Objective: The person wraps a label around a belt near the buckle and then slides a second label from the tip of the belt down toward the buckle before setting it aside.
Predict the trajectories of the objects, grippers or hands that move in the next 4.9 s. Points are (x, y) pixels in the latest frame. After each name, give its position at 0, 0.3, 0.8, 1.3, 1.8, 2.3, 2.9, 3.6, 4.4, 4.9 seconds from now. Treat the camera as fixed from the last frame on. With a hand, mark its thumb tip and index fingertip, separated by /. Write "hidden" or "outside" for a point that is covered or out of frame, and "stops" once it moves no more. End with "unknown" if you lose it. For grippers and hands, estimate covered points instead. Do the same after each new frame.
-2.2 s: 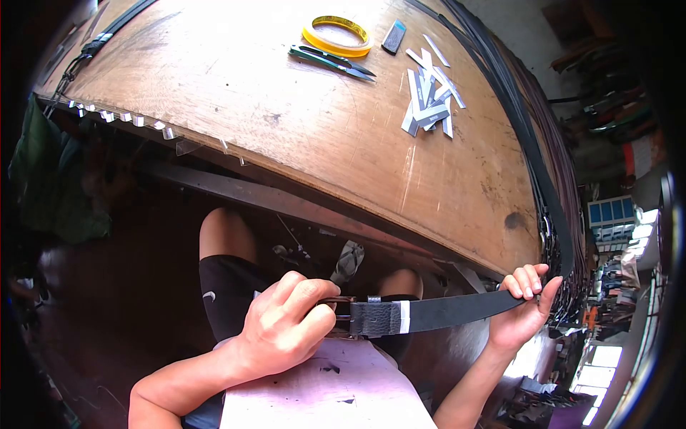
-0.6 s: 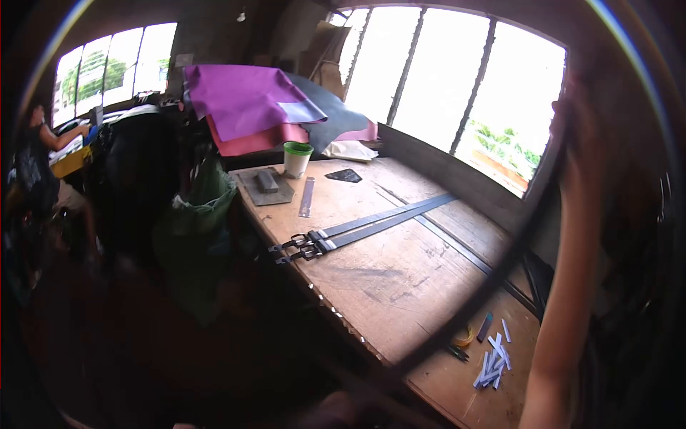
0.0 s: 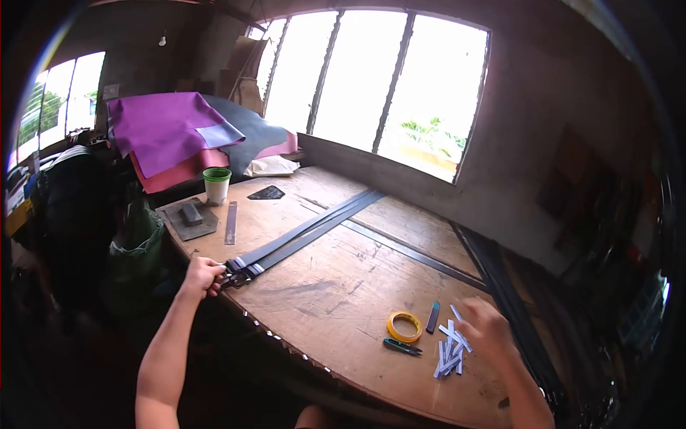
black leather belt with buckle: (305, 226) (299, 226) (301, 225) (298, 224) (281, 232) (294, 226) (306, 218) (310, 237) (330, 223) (356, 197)
left hand: (223, 266)/(222, 271) (220, 252)/(219, 254) (216, 251)/(216, 254) (217, 253)/(216, 255) (217, 251)/(215, 253) (267, 252)/(261, 234) (302, 230)/(303, 217) (341, 213)/(342, 210) (348, 208)/(351, 205) (358, 203)/(360, 200)
right hand: (455, 325)/(466, 304) (503, 402)/(510, 399) (507, 399)/(506, 402) (512, 401)/(508, 405) (508, 402)/(506, 406) (398, 271)/(399, 251) (298, 241)/(305, 227) stops

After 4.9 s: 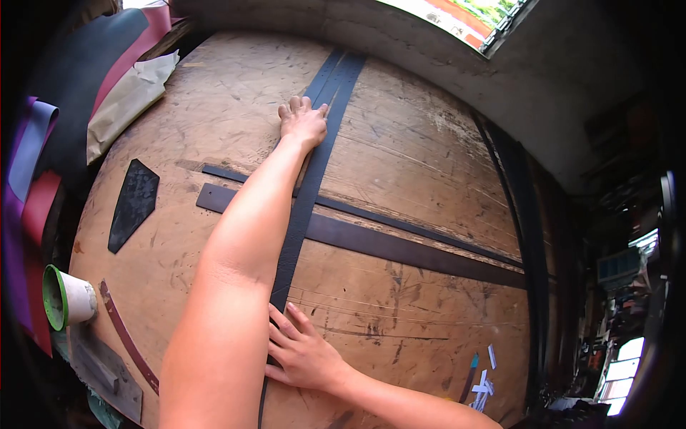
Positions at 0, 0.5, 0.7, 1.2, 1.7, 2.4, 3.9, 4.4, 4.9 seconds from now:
black leather belt with buckle: (313, 94) (271, 169) (274, 170) (225, 309) stops
black leather belt with buckle: hidden hidden hidden hidden hidden hidden (526, 392) (521, 405) outside
grey and white paper label: hidden hidden hidden hidden hidden hidden (475, 428) outside outside
left hand: (323, 117)/(325, 105) (314, 152)/(314, 146) (300, 219)/(292, 200) outside unknown
right hand: (257, 368)/(249, 325) (258, 364)/(252, 324) (259, 363)/(251, 327) (264, 355)/(282, 313) unknown

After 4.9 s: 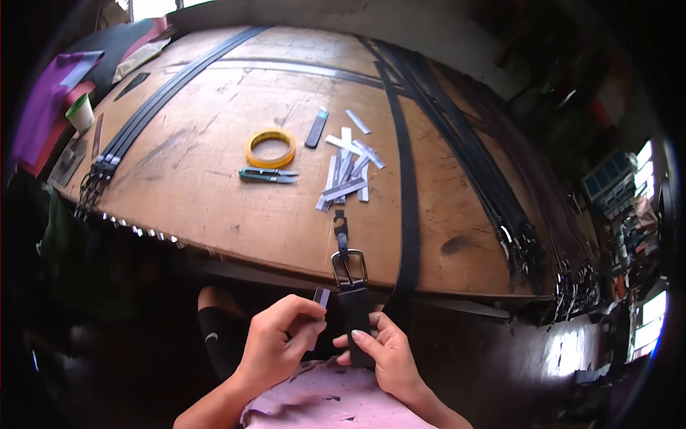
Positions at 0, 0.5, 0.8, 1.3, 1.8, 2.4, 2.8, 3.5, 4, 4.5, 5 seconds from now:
black leather belt with buckle: (409, 220) (406, 222) (406, 220) (403, 220) (404, 222) (402, 221) (402, 219) (397, 207) (394, 195) (380, 176) (437, 189)
grey and white paper label: (322, 299) (348, 323) (340, 327) (350, 322) (349, 322) (347, 321) (347, 319) (349, 317) (348, 317) (418, 251) (378, 262)
left hand: (320, 324)/(316, 318) (342, 326)/(336, 318) (323, 330)/(318, 323) (331, 326)/(327, 319) (329, 326)/(330, 318) (327, 324)/(329, 317) (330, 321)/(324, 312) (335, 316)/(336, 317) (338, 321)/(335, 328) (354, 338)/(357, 332) (346, 308)/(361, 287)
right hand: (357, 331)/(352, 326) (356, 327)/(351, 319) (354, 324)/(350, 321) (351, 328)/(349, 318) (349, 327)/(346, 318) (349, 326)/(345, 318) (349, 323)/(343, 316) (351, 319)/(349, 314) (350, 321)/(345, 314) (427, 256)/(417, 240) (384, 278)/(381, 260)

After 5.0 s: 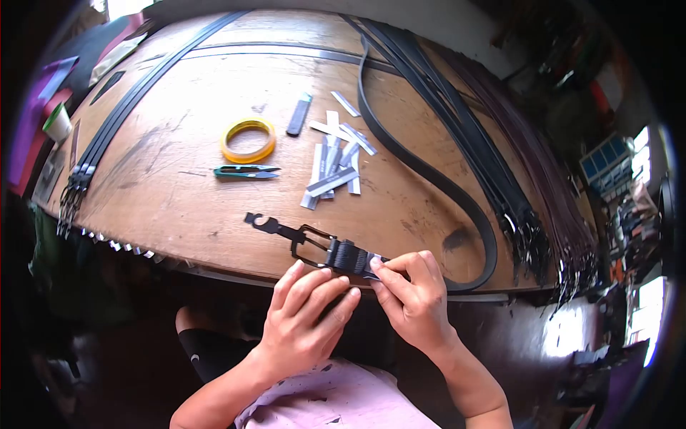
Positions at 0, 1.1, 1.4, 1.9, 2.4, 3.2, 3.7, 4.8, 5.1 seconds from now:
black leather belt with buckle: (439, 180) (436, 179) (433, 176) (435, 179) (441, 180) (430, 177) (417, 176) (449, 204) (451, 210)
left hand: (341, 317)/(356, 296) (350, 305)/(368, 282) (348, 306)/(365, 279) (349, 308)/(366, 279) (347, 306)/(369, 277) (351, 296)/(369, 269) (359, 296)/(364, 268) (371, 260)/(373, 254) (366, 260)/(369, 255)
right hand: (381, 282)/(377, 264) (379, 257)/(380, 251) (378, 257)/(379, 250) (378, 257)/(382, 253) (384, 268)/(382, 259) stops

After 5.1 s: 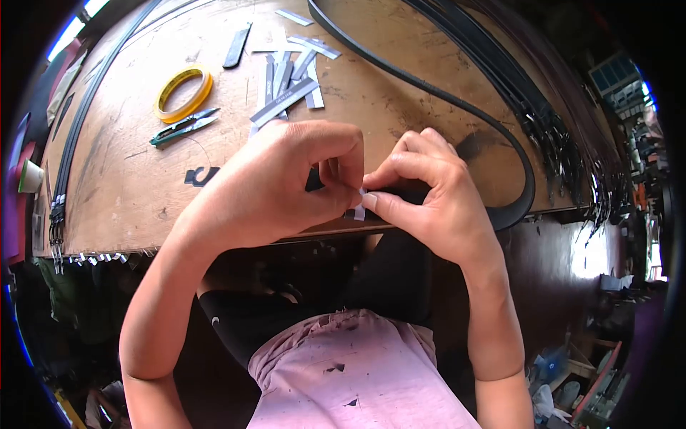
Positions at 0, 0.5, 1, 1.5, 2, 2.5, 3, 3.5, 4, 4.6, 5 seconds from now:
black leather belt with buckle: (456, 102) (463, 109) (468, 116) (463, 115) (462, 115) (460, 114) (460, 113) (459, 113) (460, 114) (473, 101) (468, 98)
left hand: (341, 195)/(343, 187) (354, 204)/(350, 191) (347, 204)/(356, 181) (346, 206)/(363, 168) (345, 208)/(367, 180) (344, 199)/(366, 187) (341, 198)/(362, 190) (345, 200)/(364, 191) (341, 208)/(363, 200) (342, 213)/(375, 191) (344, 210)/(379, 175)
right hand: (375, 200)/(377, 189) (376, 199)/(380, 189) (375, 198)/(378, 188) (373, 198)/(378, 189) (375, 198)/(378, 183) (375, 199)/(382, 183) (374, 200)/(380, 185) (374, 199)/(380, 186) (378, 198)/(384, 184) (383, 245)/(370, 223) (381, 245)/(363, 219)

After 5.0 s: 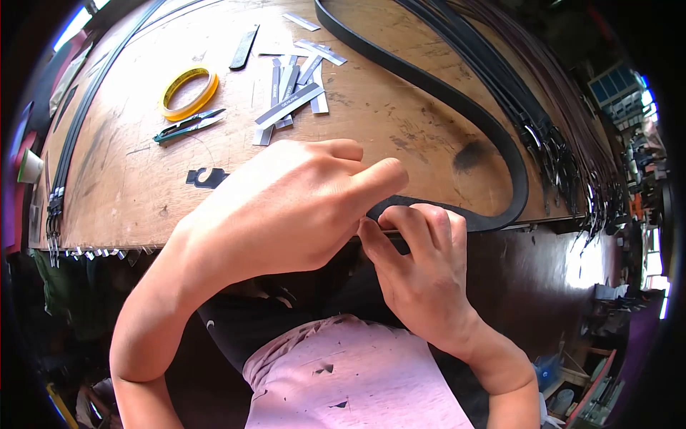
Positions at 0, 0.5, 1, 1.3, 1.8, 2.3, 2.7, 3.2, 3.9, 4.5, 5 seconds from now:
black leather belt with buckle: (469, 109) (469, 108) (471, 107) (469, 107) (468, 109) (475, 109) (472, 105) (465, 104) (495, 123) (530, 108) (535, 156)
grey and white paper label: hidden hidden hidden (363, 204) (361, 201) (360, 198) (359, 205) (358, 202) (362, 213) (424, 287) (470, 324)
left hand: (346, 214)/(381, 181) (349, 218)/(379, 189) (347, 213)/(384, 185) (350, 194)/(380, 177) (348, 202)/(376, 187) (347, 265)/(363, 213) (343, 241)/(357, 182) (327, 244)/(351, 225) (345, 208)/(364, 197) (385, 325)/(385, 270) (446, 369)/(458, 311)
right hand: (381, 249)/(364, 224) (378, 252)/(367, 226) (380, 253)/(367, 227) (382, 252)/(364, 226) (382, 252)/(362, 223) (378, 255)/(369, 228) (377, 255)/(370, 226) (369, 236)/(373, 225) (378, 247)/(377, 235) (457, 241)/(479, 222) (455, 366)/(490, 318)

